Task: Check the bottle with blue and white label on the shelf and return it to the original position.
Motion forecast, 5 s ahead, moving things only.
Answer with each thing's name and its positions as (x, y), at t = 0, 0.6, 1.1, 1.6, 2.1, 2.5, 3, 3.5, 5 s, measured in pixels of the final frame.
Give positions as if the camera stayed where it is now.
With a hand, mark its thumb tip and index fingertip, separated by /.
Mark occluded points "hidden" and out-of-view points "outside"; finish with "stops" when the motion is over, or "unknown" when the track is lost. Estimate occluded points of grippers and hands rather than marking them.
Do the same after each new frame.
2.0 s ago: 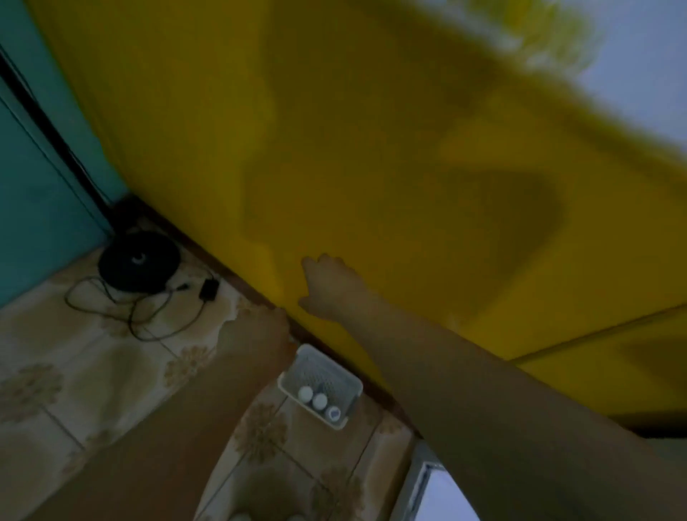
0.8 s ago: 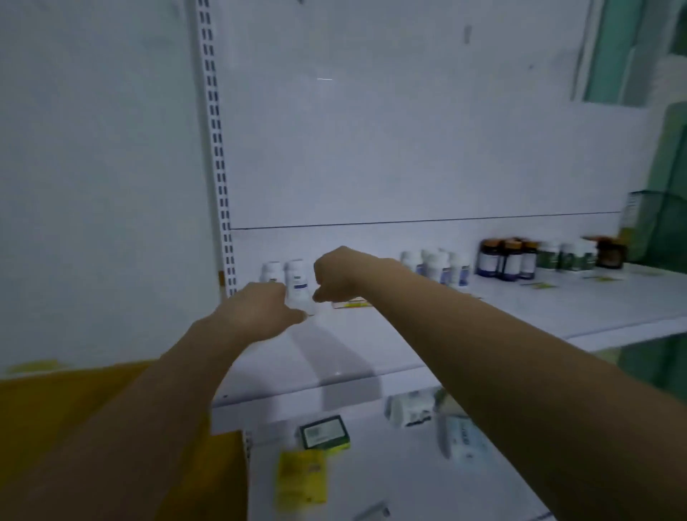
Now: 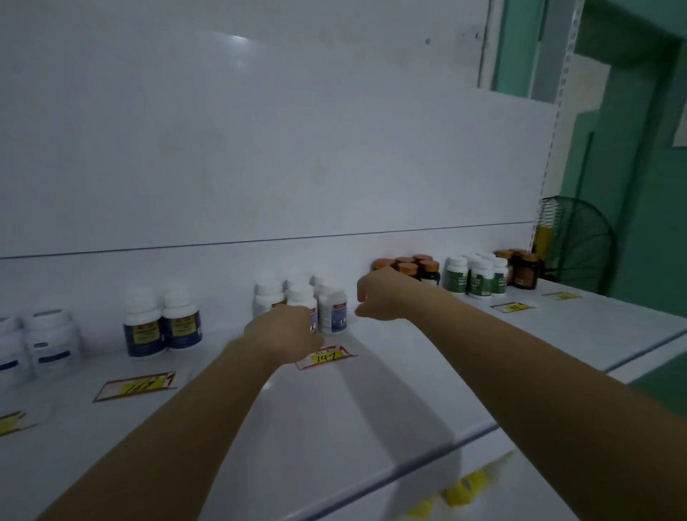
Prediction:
white bottle with blue label: (303, 304) (303, 304) (296, 318) (289, 298) (282, 305) (285, 303) (284, 302) (284, 299) (282, 297)
left hand: (321, 336)/(309, 326) (290, 354)/(254, 351) (295, 360)/(250, 342) (294, 340)/(245, 328) (300, 331)/(279, 313) (305, 331)/(287, 318) (304, 329)/(276, 311) (306, 328)/(279, 306) (305, 326)/(285, 305)
right hand: (356, 302)/(361, 297) (290, 285)/(290, 275) (292, 296)/(284, 286) (277, 273)/(273, 263) (274, 263)/(265, 268) (285, 264)/(273, 276) (284, 265)/(274, 266) (292, 265)/(283, 254) (292, 270)/(278, 266)

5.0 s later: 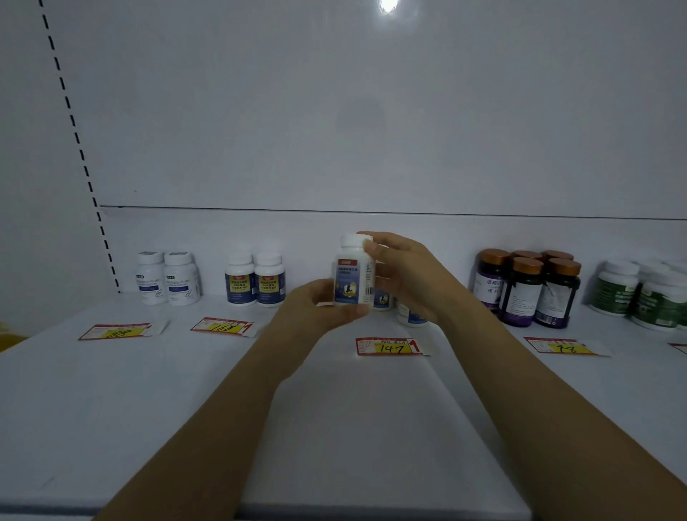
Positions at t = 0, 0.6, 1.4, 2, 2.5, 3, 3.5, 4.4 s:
white bottle with blue label: (353, 272) (358, 276) (332, 265) (356, 288) (355, 277) (376, 280) (381, 299) (386, 304)
white bottle with blue label: (411, 314) (411, 314) (411, 314) (411, 314) (411, 314) (411, 314) (411, 314) (418, 276)
left hand: (368, 307)/(355, 281) (367, 311)/(348, 281) (339, 292)/(321, 252) (352, 273)/(361, 300) (364, 311)/(351, 297) (371, 334)/(341, 292) (350, 337)/(332, 312) (353, 335)/(331, 315)
right hand: (364, 243)/(353, 237) (361, 238)/(355, 246) (338, 283)/(334, 241) (360, 252)/(353, 273) (363, 248)/(350, 241) (374, 252)/(376, 238) (377, 277)/(385, 264) (403, 249)/(410, 236)

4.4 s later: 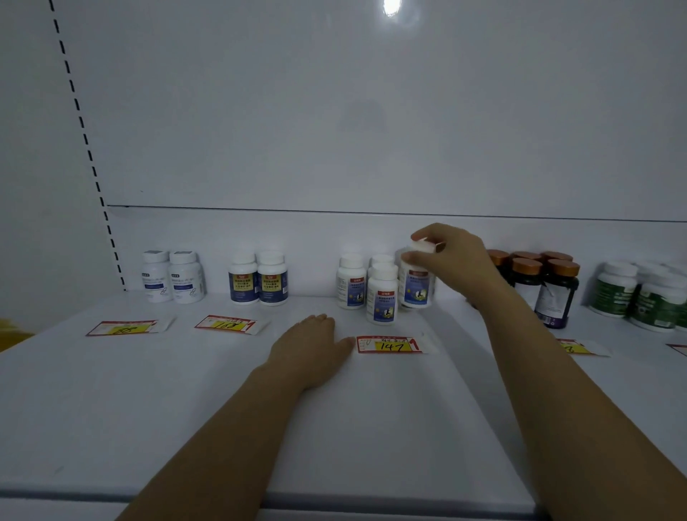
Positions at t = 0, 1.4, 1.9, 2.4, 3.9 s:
white bottle with blue label: (416, 275) (375, 278) (367, 270) (365, 268) (332, 258)
left hand: (353, 333)/(332, 313) (384, 318)/(379, 290) (385, 311)/(373, 288) (381, 304)/(361, 280) (336, 288)/(317, 246)
right hand: (403, 249)/(410, 236) (379, 237)/(367, 236) (376, 236)/(366, 229) (373, 233)/(366, 214) (329, 280)/(323, 234)

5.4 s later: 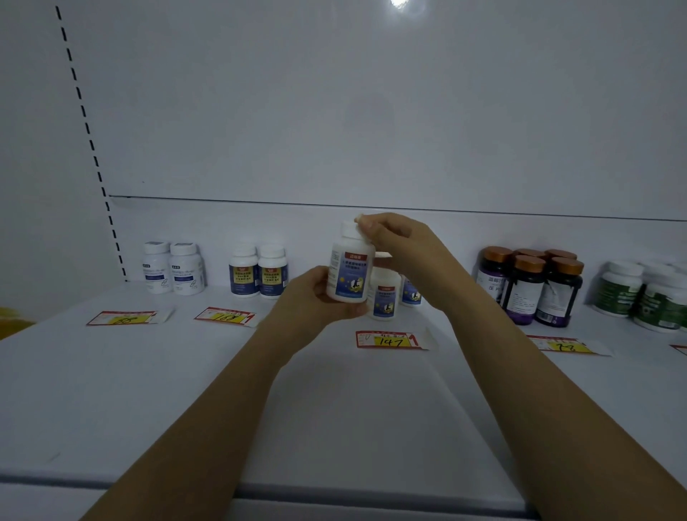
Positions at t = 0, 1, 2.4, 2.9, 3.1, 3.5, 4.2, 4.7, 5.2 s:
white bottle with blue label: (351, 263) (421, 240) (409, 301) stops
white bottle with blue label: (351, 283) (351, 283) (345, 272) (341, 268) (336, 245) (375, 280) (372, 288) (377, 281) (369, 275)
left hand: (368, 307)/(353, 274) (344, 325)/(331, 307) (346, 328)/(331, 305) (345, 327)/(330, 304) (348, 325)/(326, 303) (389, 328)/(378, 302) (386, 327)/(381, 305) (390, 328)/(383, 299) (390, 310)/(376, 286)
right hand: (361, 218)/(353, 224) (438, 208)/(438, 206) (353, 238)/(356, 230) (345, 241)/(346, 234) (345, 218)/(346, 207) (369, 239)/(370, 255) (377, 243)/(368, 258) (380, 240)/(378, 243) (382, 241)/(369, 234)

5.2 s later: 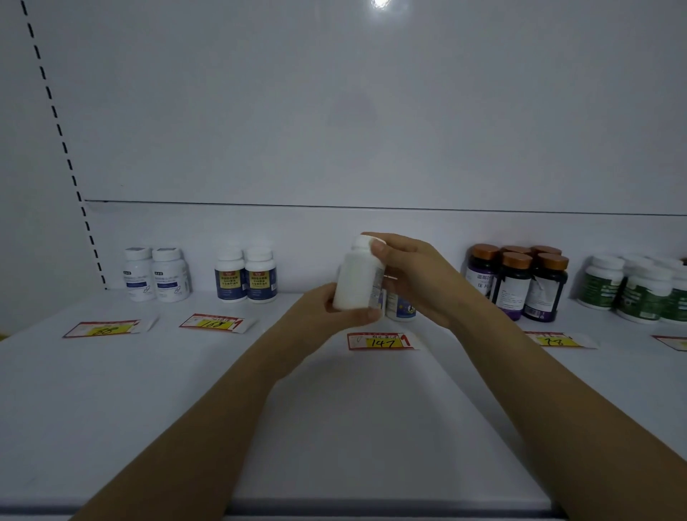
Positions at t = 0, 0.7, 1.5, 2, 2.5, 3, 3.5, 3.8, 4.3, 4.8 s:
white bottle with blue label: (360, 277) (364, 278) (370, 281) (349, 271) (371, 276) (366, 298) (359, 280) (345, 284) (325, 253) (333, 273)
left hand: (381, 311)/(367, 287) (379, 318)/(353, 288) (374, 320)/(366, 295) (342, 297)/(332, 254) (374, 297)/(373, 296) (367, 296)/(378, 319) (368, 317)/(357, 286) (359, 323)/(351, 294) (330, 324)/(315, 300) (330, 328)/(315, 306)
right hand: (372, 241)/(358, 235) (370, 237)/(359, 232) (372, 245)/(361, 245) (339, 292)/(341, 244) (369, 242)/(362, 255) (364, 261)/(360, 279) (365, 254)/(359, 233) (350, 258)/(347, 246) (335, 237)/(336, 225) (344, 249)/(344, 246)

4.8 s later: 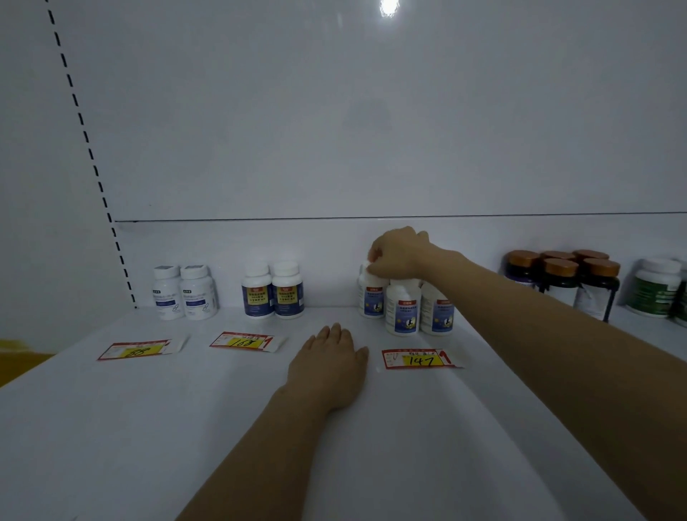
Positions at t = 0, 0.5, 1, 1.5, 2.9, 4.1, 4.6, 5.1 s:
white bottle with blue label: (405, 269) (406, 268) (397, 234) (397, 296) (404, 291) (403, 291) (407, 301) (407, 305)
left hand: (364, 345)/(346, 321) (366, 347)/(348, 321) (411, 322)/(386, 289) (414, 338)/(406, 322) (412, 325)/(394, 300) (413, 331)/(389, 298) (413, 349)/(394, 309) (418, 344)/(398, 308)
right hand: (373, 260)/(372, 257) (389, 259)/(404, 254) (382, 183)/(402, 194) (405, 244)/(397, 272) (409, 256)/(396, 241) (409, 259)/(394, 257) (400, 262)/(400, 276) (400, 264)/(399, 280)

